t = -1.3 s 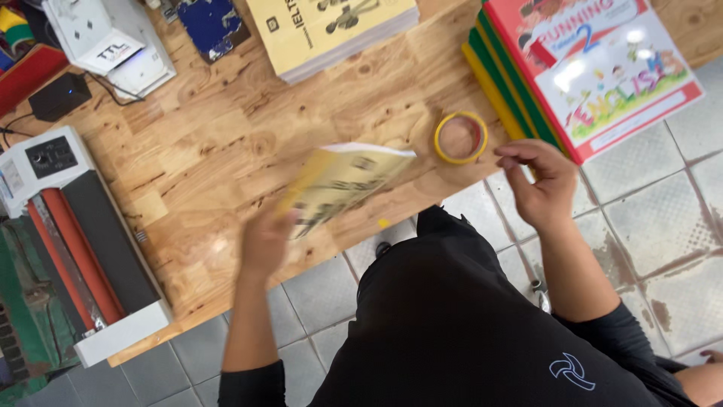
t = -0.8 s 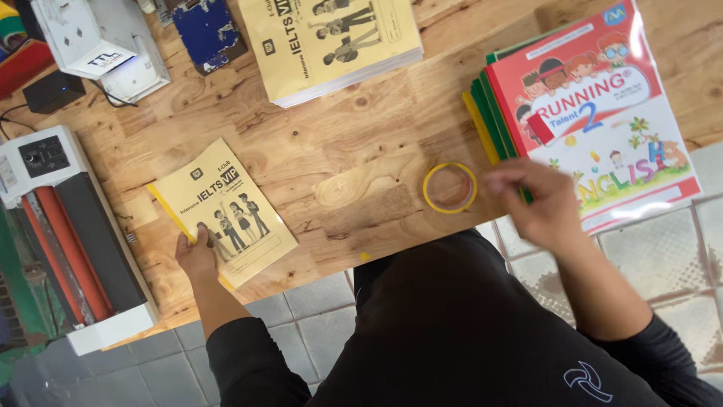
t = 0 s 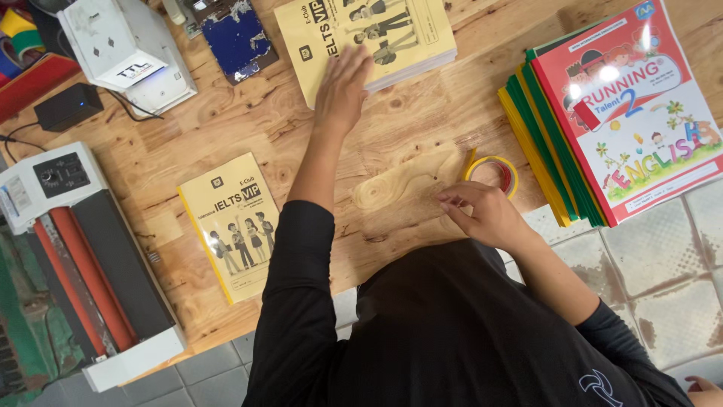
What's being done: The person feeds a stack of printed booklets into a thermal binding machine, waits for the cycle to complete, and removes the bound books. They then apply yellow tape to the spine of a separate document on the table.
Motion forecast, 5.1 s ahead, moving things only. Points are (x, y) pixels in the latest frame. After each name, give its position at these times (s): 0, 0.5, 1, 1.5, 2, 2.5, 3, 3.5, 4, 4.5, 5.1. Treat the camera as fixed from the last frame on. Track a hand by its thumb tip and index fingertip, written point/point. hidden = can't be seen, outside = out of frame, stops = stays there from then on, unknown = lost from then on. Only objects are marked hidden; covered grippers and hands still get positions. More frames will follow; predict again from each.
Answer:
yellow IELTS booklet with taped spine: (235, 228) (235, 228) (234, 228) (250, 243) stops
yellow IELTS booklet with plain spine: (364, 32) (373, 177) (378, 186) (390, 211) (390, 211) (390, 211) (390, 211) (390, 211) (390, 211) (398, 197) (401, 214)
stack of colorful English books: (621, 113) (621, 113) (621, 113) (621, 113) (562, 132) (574, 145) (662, 115) (667, 202) stops
left hand: (359, 88)/(370, 55) (380, 222)/(387, 214) (287, 232)/(271, 218) (379, 221)/(375, 198) (453, 77)/(443, 112) (431, 91)/(433, 116) (497, 76)/(483, 79) (384, 178)/(373, 160) (381, 135)/(374, 114) (427, 269)/(415, 228) (371, 289)/(368, 276)
right hand: (446, 207)/(442, 198) (416, 236)/(405, 204) (414, 240)/(406, 223) (538, 257)/(557, 253) (569, 219)/(540, 204) (564, 218)/(530, 210) (611, 192)/(582, 186) (531, 243)/(535, 234) (493, 220)/(496, 208) (497, 227)/(501, 208) (483, 246)/(478, 237)

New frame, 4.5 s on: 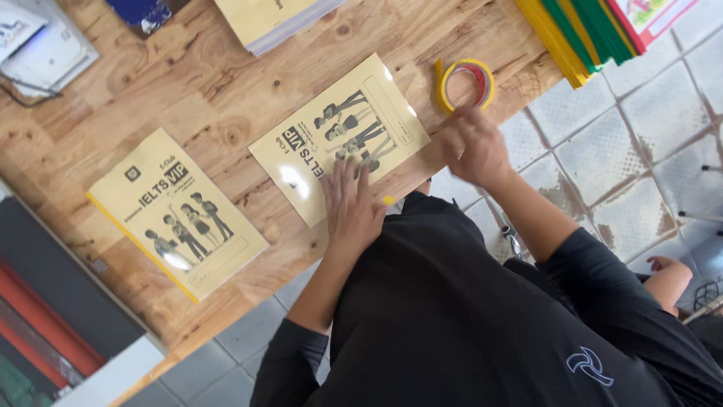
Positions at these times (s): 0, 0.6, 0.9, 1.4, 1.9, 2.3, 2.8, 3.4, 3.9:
yellow IELTS booklet with plain spine: (339, 138) (346, 155) (346, 158) (347, 158) (350, 156) stops
yellow tape roll: (467, 87) (467, 87) (467, 87) (467, 87) (461, 83) (410, 134) (408, 168) (449, 142) (559, 201)
left hand: (385, 205)/(363, 165) (333, 241)/(327, 227) (332, 240)/(328, 230) (327, 242)/(327, 233) (329, 237)/(320, 228) (332, 181)/(320, 159) (351, 183)/(343, 175) (276, 170)/(265, 167) (225, 203)/(215, 203)
right hand: (444, 145)/(443, 122) (434, 169)/(427, 160) (434, 166)/(429, 160) (437, 159)/(432, 155) (447, 120)/(452, 105) (425, 161)/(422, 144) (428, 196)/(418, 175) (436, 187)/(419, 153) (502, 203)/(478, 188)

